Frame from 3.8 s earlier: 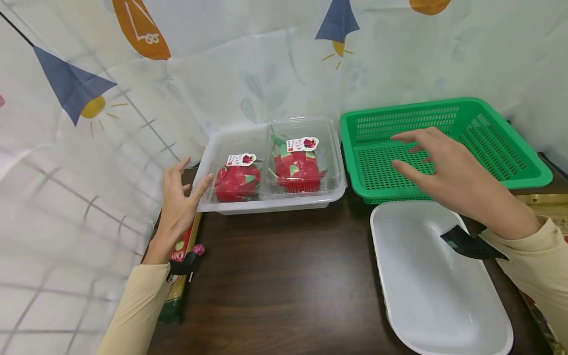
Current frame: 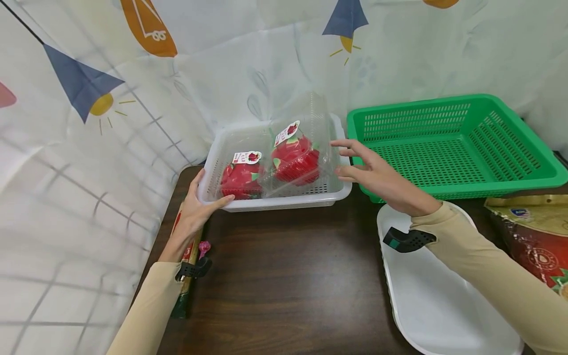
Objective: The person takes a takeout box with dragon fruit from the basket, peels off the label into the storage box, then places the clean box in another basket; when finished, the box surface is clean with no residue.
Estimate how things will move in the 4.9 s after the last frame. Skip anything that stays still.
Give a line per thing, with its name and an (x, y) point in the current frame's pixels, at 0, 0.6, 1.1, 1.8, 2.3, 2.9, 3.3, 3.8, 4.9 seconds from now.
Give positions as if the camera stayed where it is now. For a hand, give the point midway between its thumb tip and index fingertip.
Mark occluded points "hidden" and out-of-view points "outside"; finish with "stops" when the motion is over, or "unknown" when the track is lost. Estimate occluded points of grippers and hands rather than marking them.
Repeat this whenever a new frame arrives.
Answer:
clear plastic box with dragon fruit: (299, 150) (300, 152) (299, 152) (299, 151) (299, 151) (307, 150) (309, 143) (313, 169) (322, 228)
white dragon fruit label sticker: (288, 132) (291, 133) (289, 133) (290, 133) (291, 133) (298, 131) (302, 118) (301, 139) (312, 205)
left hand: (203, 182) (203, 182) (204, 181) (203, 182) (204, 182) (204, 182) (204, 182) (204, 182) (231, 190)
right hand: (325, 155) (329, 150) (325, 145) (311, 144) (309, 140) (324, 129) (339, 115) (356, 130) (364, 176)

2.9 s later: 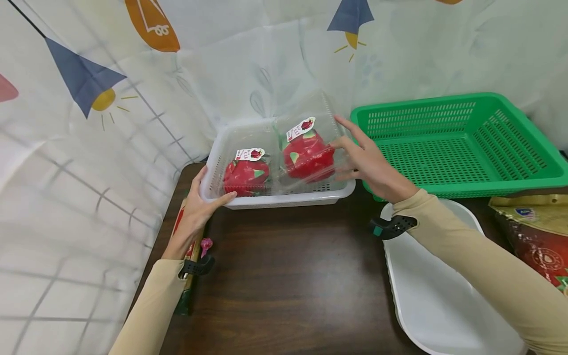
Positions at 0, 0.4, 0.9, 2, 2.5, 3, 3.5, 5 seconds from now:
clear plastic box with dragon fruit: (310, 147) (312, 140) (317, 166) (325, 226) (321, 238) (316, 237) (309, 247) (308, 251)
white dragon fruit label sticker: (301, 128) (305, 115) (305, 136) (315, 202) (313, 218) (306, 217) (304, 232) (304, 236)
left hand: (206, 178) (206, 179) (206, 179) (233, 186) (252, 195) (243, 198) (237, 213) (248, 224)
right hand: (328, 126) (343, 112) (361, 127) (368, 174) (361, 185) (364, 177) (354, 213) (343, 221)

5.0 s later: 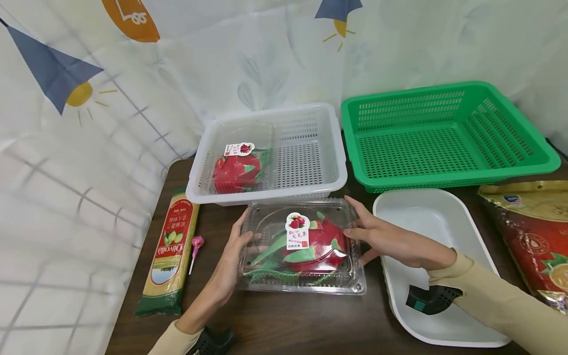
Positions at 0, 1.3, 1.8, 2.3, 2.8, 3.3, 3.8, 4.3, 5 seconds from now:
left hand: (240, 221) (241, 221) (240, 223) (240, 221) (274, 231) stops
right hand: (336, 215) (335, 206) (335, 209) (336, 209) (332, 214) (301, 229) (287, 227) (282, 223) (279, 226)

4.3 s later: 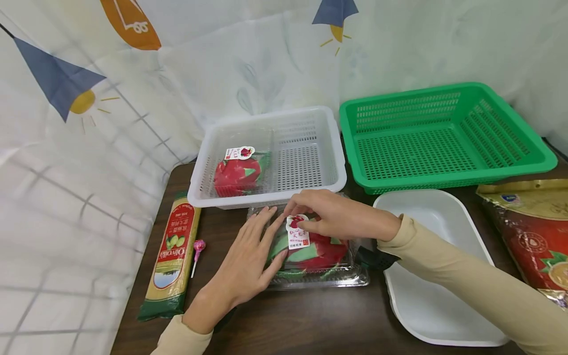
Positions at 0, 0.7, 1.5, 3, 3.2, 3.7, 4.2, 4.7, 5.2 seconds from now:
white dragon fruit label sticker: (297, 232) (297, 234) (299, 244) (401, 255) (400, 258) stops
right hand: (283, 225) (279, 228) (292, 247) (395, 248) (391, 252) (387, 252) (383, 252) (384, 243) (375, 221)

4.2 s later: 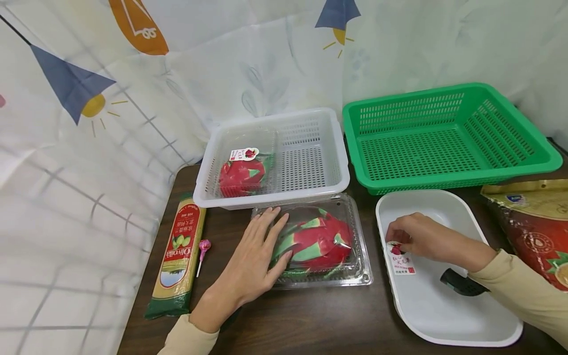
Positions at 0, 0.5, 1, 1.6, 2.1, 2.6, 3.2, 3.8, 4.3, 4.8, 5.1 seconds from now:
left hand: (280, 238) (280, 237) (281, 237) (281, 238) (281, 237) (276, 240) (239, 229) (245, 226) (241, 224) (235, 228) (236, 224)
right hand: (386, 252) (388, 243) (378, 221) (348, 206) (339, 214) (338, 216) (337, 216) (337, 216) (341, 220) (353, 210) (358, 198)

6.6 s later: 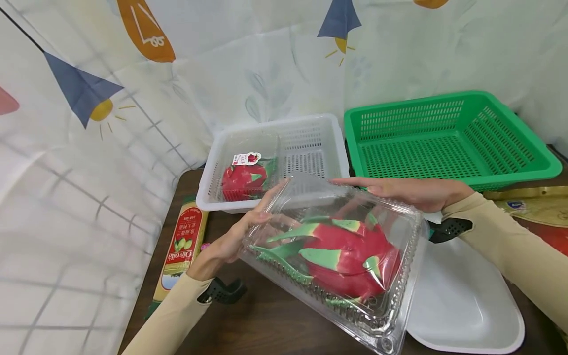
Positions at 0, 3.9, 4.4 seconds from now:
left hand: (271, 199) (367, 170) unknown

